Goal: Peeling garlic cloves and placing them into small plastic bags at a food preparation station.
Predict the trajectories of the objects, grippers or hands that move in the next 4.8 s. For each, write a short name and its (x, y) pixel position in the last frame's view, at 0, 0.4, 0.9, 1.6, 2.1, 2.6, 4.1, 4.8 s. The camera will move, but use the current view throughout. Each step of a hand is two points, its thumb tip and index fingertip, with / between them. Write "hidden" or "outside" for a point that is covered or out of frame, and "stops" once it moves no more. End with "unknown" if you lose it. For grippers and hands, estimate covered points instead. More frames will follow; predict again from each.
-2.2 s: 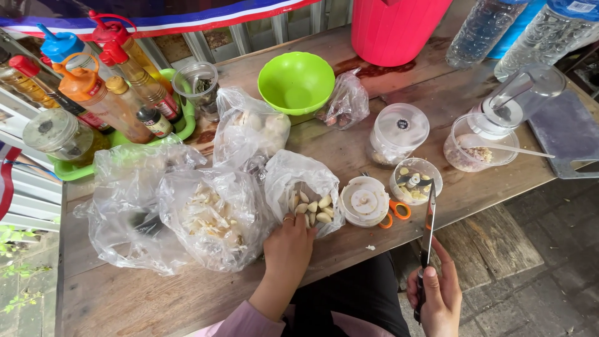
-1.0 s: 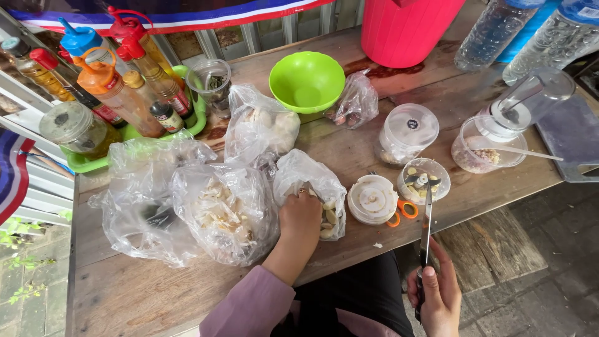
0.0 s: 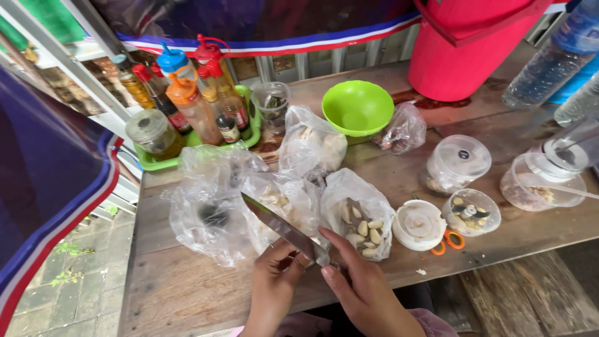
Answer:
kitchen knife with black handle: (301, 242) (274, 239) (282, 220) (284, 214) (304, 205) (285, 208) (256, 223) (267, 207)
garlic clove: hidden (291, 246) (281, 238) (256, 235) (209, 240) (248, 237) hidden (273, 225)
left hand: (309, 253)/(316, 249) (288, 251)/(294, 249) (282, 246)/(276, 225) (262, 243)/(250, 225) (215, 246)/(199, 233) (253, 246)/(239, 232) (271, 228)/(271, 226) (267, 228)/(267, 214)
right hand: (326, 268)/(320, 227) (304, 265)/(297, 233) (302, 240)/(292, 245) (297, 225)/(295, 242) (314, 215)/(314, 236) (287, 211)/(287, 189) (280, 245)/(276, 213) (284, 223)/(271, 228)

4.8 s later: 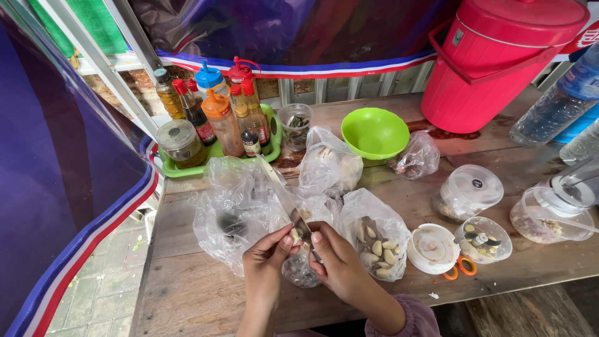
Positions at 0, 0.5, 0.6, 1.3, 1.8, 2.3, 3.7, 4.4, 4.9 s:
kitchen knife with black handle: (296, 217) (300, 225) (306, 221) (301, 212) (282, 237) (281, 237) (292, 223) (304, 211) (302, 214)
garlic clove: (296, 236) (285, 234) (273, 231) (277, 231) (288, 234) hidden (293, 235) (284, 230) (280, 232)
left hand: (291, 238)/(291, 225) (286, 238)/(292, 230) (270, 236)/(276, 230) (282, 241)/(274, 221) (293, 244)/(292, 231) (287, 247)/(287, 238) (292, 239)/(284, 220) (277, 235)/(273, 220) (274, 239)/(271, 227)
right hand: (313, 234)/(297, 238) (312, 228)/(311, 247) (317, 227)/(308, 237) (314, 224)/(303, 207) (304, 259)/(294, 228) (304, 261)/(293, 230) (314, 246)/(299, 238) (320, 233)/(307, 226) (312, 225)/(313, 223)

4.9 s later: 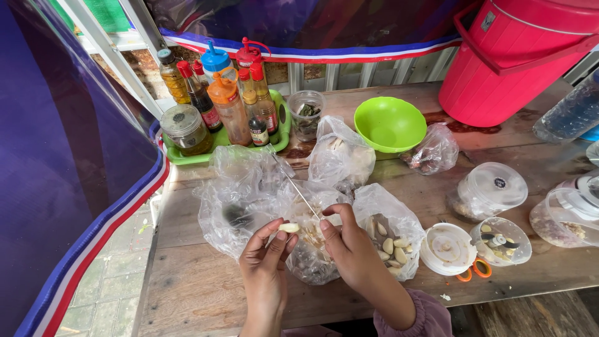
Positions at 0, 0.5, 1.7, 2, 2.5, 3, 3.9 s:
kitchen knife with black handle: (313, 210) (287, 238) (290, 230) (291, 227) (308, 211) (311, 214) (483, 268)
left hand: (282, 235)/(279, 222) (292, 242)/(287, 227) (287, 240)/(282, 226) (294, 242)/(283, 220) (281, 235)/(274, 213) (281, 239)/(274, 218) (394, 251)/(405, 242)
right hand: (324, 222)/(324, 219) (314, 260)/(304, 229) (315, 257)/(299, 234) (318, 254)/(296, 233) (325, 228)/(312, 209) (319, 230)/(326, 220) (493, 289)/(484, 284)

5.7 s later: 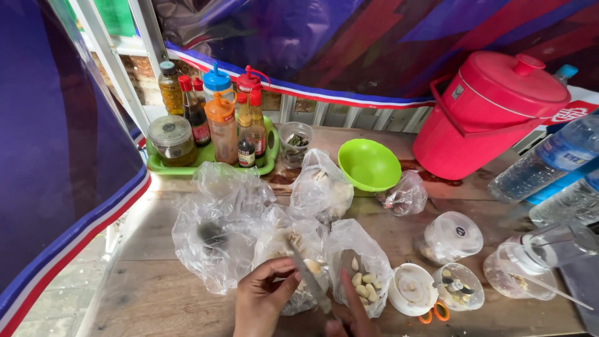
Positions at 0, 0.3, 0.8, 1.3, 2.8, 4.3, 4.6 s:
kitchen knife with black handle: (316, 290) (295, 278) (308, 285) (314, 279) (296, 279) (305, 288) (299, 274)
garlic clove: (312, 267) (299, 266) (313, 271) (321, 272) (308, 275) (298, 269) (308, 267)
left hand: (301, 278)/(298, 261) (287, 278)/(286, 261) (303, 280)/(315, 264) (312, 287)/(319, 268) (295, 294)/(304, 269) (296, 278)/(298, 257) (302, 281)/(312, 254)
right hand: (330, 317)/(345, 274) (308, 303)/(314, 262) (323, 309)/(323, 269) (329, 306)/(329, 269) (316, 315)/(315, 275) (315, 291)/(307, 265) (318, 303)/(317, 265)

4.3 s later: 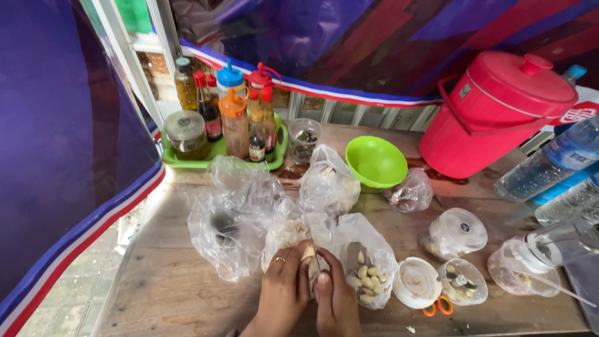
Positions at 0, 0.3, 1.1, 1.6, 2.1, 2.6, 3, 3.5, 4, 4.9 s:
kitchen knife with black handle: (314, 271) (309, 257) (314, 264) (299, 257) (333, 247) (335, 251) (341, 238) (311, 232) (309, 231) (307, 262)
garlic clove: (308, 253) (317, 251) (322, 261) (317, 261) (313, 261) (311, 257) (265, 241) (276, 246) (285, 247) hidden
left hand: (306, 261)/(308, 242) (311, 265)/(321, 240) (315, 271)/(319, 278) (308, 271)/(310, 269) (311, 261)/(317, 254) (313, 261)/(318, 254) (253, 248)/(262, 240) (261, 248)/(269, 230) (274, 251)/(277, 241) (298, 257)/(298, 260)
right hand: (324, 274)/(315, 250) (327, 284)/(326, 250) (334, 292)/(326, 256) (321, 286)/(318, 254) (345, 257)/(330, 276) (347, 254)/(345, 293) (353, 241)/(343, 280) (320, 240)/(313, 233) (319, 245)/(315, 226) (327, 293)/(320, 254)

